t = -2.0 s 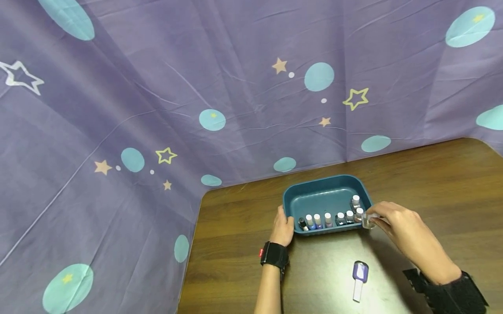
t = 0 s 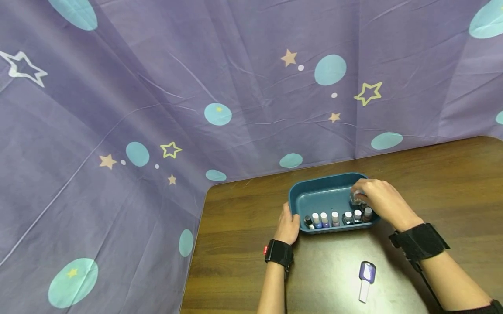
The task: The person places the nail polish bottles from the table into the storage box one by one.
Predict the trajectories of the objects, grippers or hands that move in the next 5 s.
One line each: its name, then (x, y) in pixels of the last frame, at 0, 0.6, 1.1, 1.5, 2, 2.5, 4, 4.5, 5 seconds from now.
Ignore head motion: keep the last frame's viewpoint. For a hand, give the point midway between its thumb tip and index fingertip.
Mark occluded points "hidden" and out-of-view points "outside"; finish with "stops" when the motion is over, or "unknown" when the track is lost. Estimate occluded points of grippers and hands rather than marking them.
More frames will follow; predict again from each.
purple nail polish bottle with white cap: (366, 279) (366, 279) (366, 279) (366, 279) (366, 279) (366, 279) (369, 289) (369, 282) (369, 265)
right hand: (348, 195) (349, 199) (349, 202) (351, 200) (353, 206) (358, 227) (362, 289) (360, 289) (362, 269)

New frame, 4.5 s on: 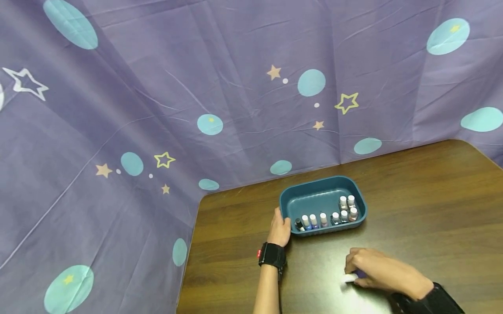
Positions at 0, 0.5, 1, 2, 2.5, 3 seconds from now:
purple nail polish bottle with white cap: (354, 277) (353, 259) (349, 230) (337, 199) (335, 204) (334, 206)
right hand: (347, 284) (348, 264) (341, 233) (329, 201) stops

